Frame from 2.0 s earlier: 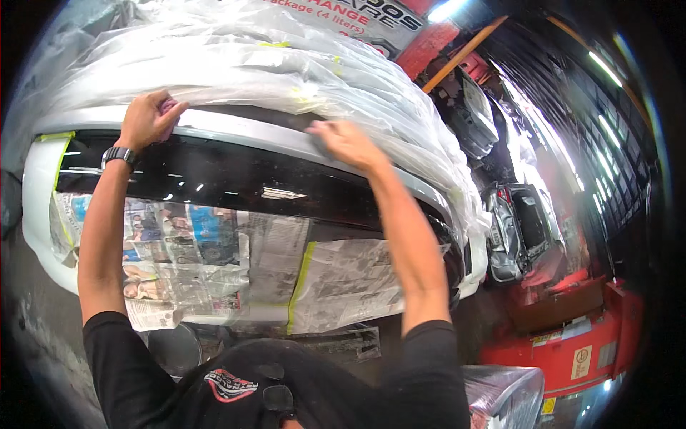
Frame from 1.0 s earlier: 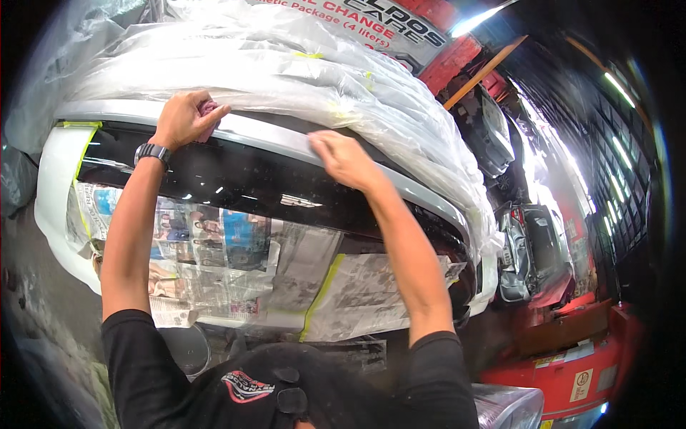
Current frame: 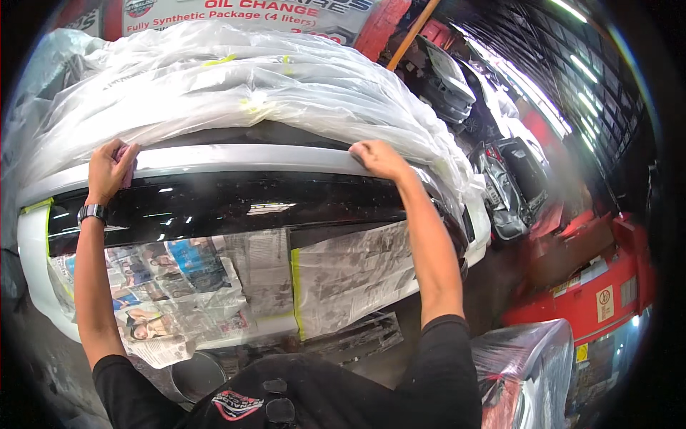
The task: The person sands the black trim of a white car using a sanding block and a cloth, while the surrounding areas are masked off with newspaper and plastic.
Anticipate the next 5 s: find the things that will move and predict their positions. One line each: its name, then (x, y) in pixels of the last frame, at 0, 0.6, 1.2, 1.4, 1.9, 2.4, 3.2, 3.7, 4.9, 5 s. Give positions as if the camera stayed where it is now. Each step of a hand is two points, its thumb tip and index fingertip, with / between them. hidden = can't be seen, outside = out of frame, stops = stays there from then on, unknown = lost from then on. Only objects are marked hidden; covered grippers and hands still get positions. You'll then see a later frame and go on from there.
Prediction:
dark gray sanding block: (358, 157) (380, 161) (392, 160) (349, 151) (377, 159) (267, 146) (399, 172) (395, 171) (387, 159) (381, 160)
right hand: (356, 148)/(359, 153) (374, 158)/(368, 156) (380, 154)/(388, 164) (347, 141)/(350, 153) (368, 146)/(371, 156) (260, 141)/(267, 146) (392, 165)/(391, 160) (391, 160)/(390, 162) (382, 148)/(379, 159) (376, 147)/(376, 156)

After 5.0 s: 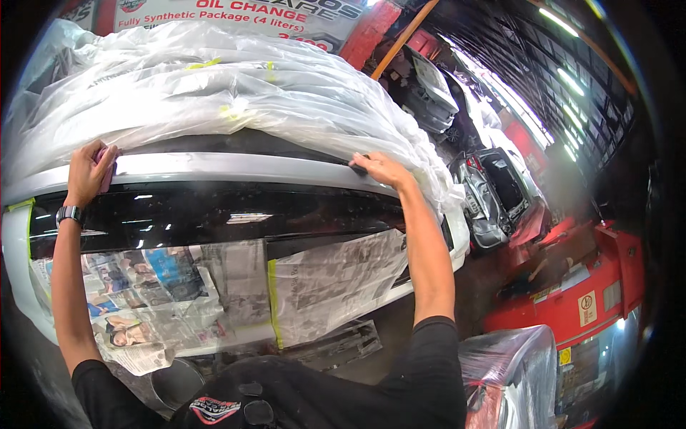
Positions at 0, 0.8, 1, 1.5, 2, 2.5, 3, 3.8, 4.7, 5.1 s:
pink cloth: (106, 168) (107, 168) (108, 166) (110, 164) (111, 161) (245, 161) (363, 180) (182, 162) (100, 169) (73, 173)
dark gray sanding block: (358, 168) (348, 164) (249, 147) (330, 169) (377, 181) (389, 280) (373, 298) (354, 171) (340, 171) (333, 171)
left hand: (114, 146)/(105, 158) (116, 148)/(104, 160) (115, 144)/(106, 157) (119, 145)/(107, 158) (121, 143)/(109, 153) (255, 146)/(238, 161) (395, 197)/(388, 186) (196, 173)/(189, 152) (78, 174)/(65, 184) (73, 174)/(69, 166)
right hand: (353, 155)/(352, 164) (335, 151)/(340, 162) (239, 144)/(259, 160) (322, 164)/(320, 159) (372, 178)/(373, 169) (395, 284)/(392, 278) (382, 302)/(374, 295) (350, 168)/(347, 160) (347, 152)/(345, 143) (334, 162)/(333, 152)

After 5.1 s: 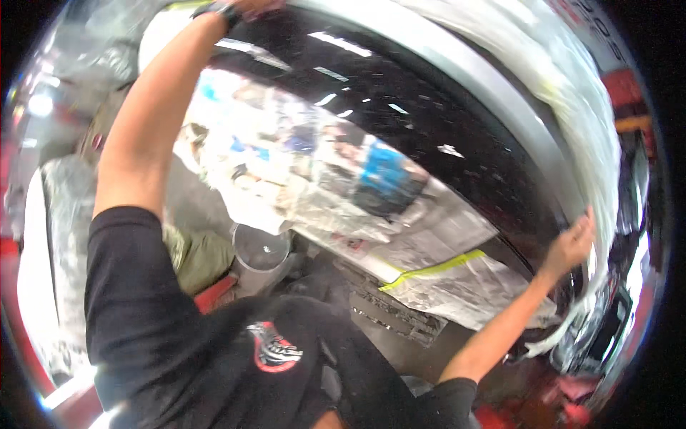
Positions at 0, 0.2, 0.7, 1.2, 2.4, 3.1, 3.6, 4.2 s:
dark gray sanding block: (578, 227) (577, 224) (524, 121) (404, 21) (362, 3) (375, 10) (504, 98) (489, 90)
right hand: (583, 219)/(587, 207) (578, 221)/(586, 209) (497, 154)/(510, 114) (396, 56)/(387, 21) (365, 33)/(349, 5) (371, 39)/(359, 11) (492, 126)/(487, 89) (473, 120)/(470, 83)

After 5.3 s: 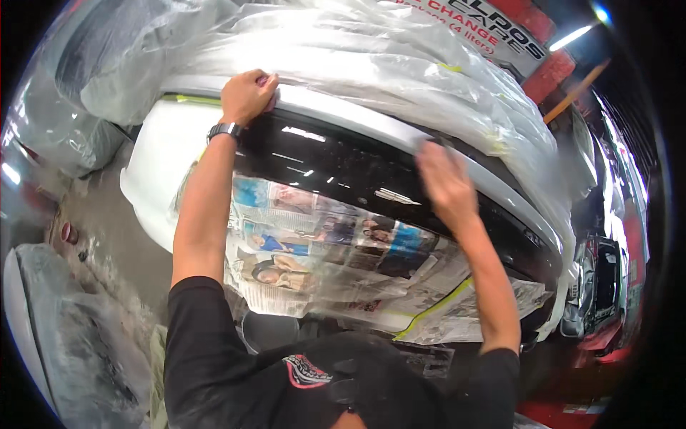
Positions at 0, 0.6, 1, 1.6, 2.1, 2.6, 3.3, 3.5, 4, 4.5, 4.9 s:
pink cloth: (266, 89) (260, 98) (349, 169) (257, 182) (374, 209) (318, 213) (267, 89) (267, 86) (272, 81) (273, 77) (276, 76)
dark gray sanding block: (435, 150) (425, 141) (489, 175) (483, 171) (481, 169) (485, 184) (485, 182) (361, 116) (372, 121) (325, 102) (328, 101)
left hand: (275, 76)/(265, 83) (278, 90)/(256, 78) (375, 188)/(379, 167) (288, 184)/(294, 137) (407, 212)/(429, 183) (312, 167)/(342, 142) (277, 75)/(271, 73) (278, 75)/(272, 77) (281, 74)/(272, 76) stops
right hand: (418, 172)/(411, 149) (425, 160)/(413, 136) (484, 184)/(485, 166) (473, 180)/(477, 162) (470, 179)/(475, 161) (479, 207)/(474, 186) (466, 199)/(463, 177) (357, 145)/(349, 120) (365, 146)/(356, 124) (325, 134)/(316, 109) (321, 132)/(315, 108)

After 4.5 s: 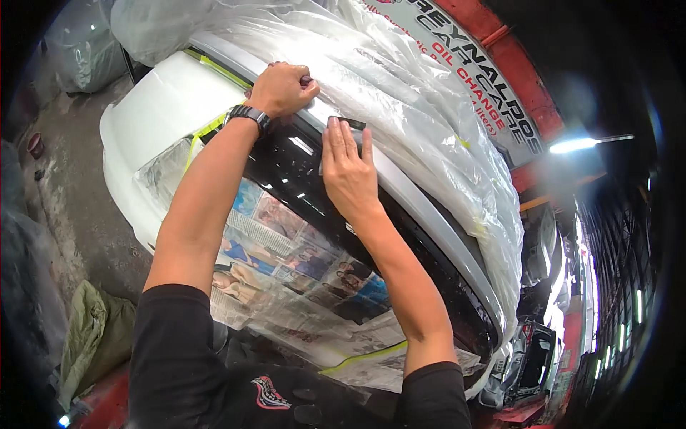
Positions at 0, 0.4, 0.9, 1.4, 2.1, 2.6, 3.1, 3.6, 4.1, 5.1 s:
pink cloth: (303, 84) (306, 84) (293, 88) (276, 86) (278, 91) (284, 90) (283, 91) (297, 82) (307, 84) (294, 85)
dark gray sanding block: (346, 132) (349, 132) (445, 240) (468, 272) (400, 184) (481, 283) (463, 260) (371, 153) (363, 146) (366, 154)
left hand: (313, 84)/(302, 81) (317, 84)/(306, 81) (308, 83)/(296, 80) (298, 74)/(286, 75) (300, 73)/(287, 75) (306, 75)/(291, 78) (301, 75)/(287, 75) (310, 79)/(298, 80) (316, 81)/(303, 81) (310, 78)/(298, 78)
right hand: (333, 163)/(334, 135) (329, 159)/(333, 133) (422, 245)/(427, 227) (450, 280)/(460, 263) (384, 212)/(388, 189) (459, 290)/(464, 273) (447, 275)/(449, 257) (364, 187)/(360, 160) (352, 176)/(353, 151) (359, 185)/(359, 158)

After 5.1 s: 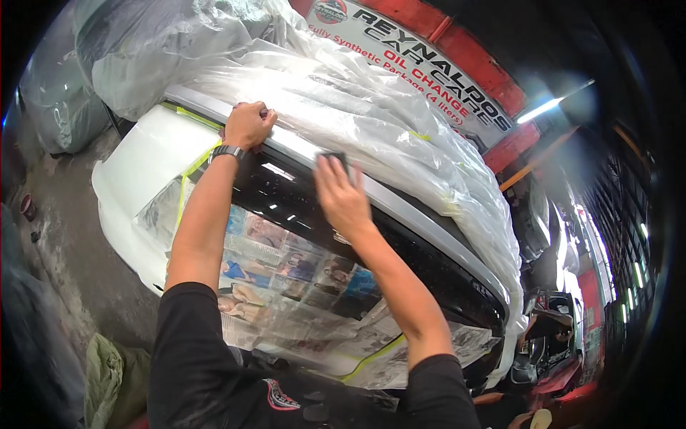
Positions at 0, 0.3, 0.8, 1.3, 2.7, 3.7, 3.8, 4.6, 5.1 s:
pink cloth: (263, 120) (266, 121) (264, 121) (258, 125) (250, 126) (251, 132) (257, 139) (279, 138) (279, 138)
dark gray sanding block: (332, 166) (431, 234) (426, 226) (341, 170) (428, 225) (464, 343) (462, 358) (435, 362) (454, 359)
left hand: (274, 112)/(265, 114) (278, 115)/(268, 116) (275, 115)/(265, 117) (270, 111)/(261, 113) (266, 106)/(253, 111) (288, 100)/(270, 103) (288, 115)/(270, 111) (436, 304)/(457, 279) (348, 246)/(358, 211)
right hand: (332, 193)/(327, 171) (411, 242)/(411, 225) (414, 241)/(411, 223) (336, 198)/(334, 177) (407, 241)/(401, 223) (454, 350)/(468, 337) (451, 360)/(464, 348) (447, 370)/(444, 361) (466, 364)/(464, 353)

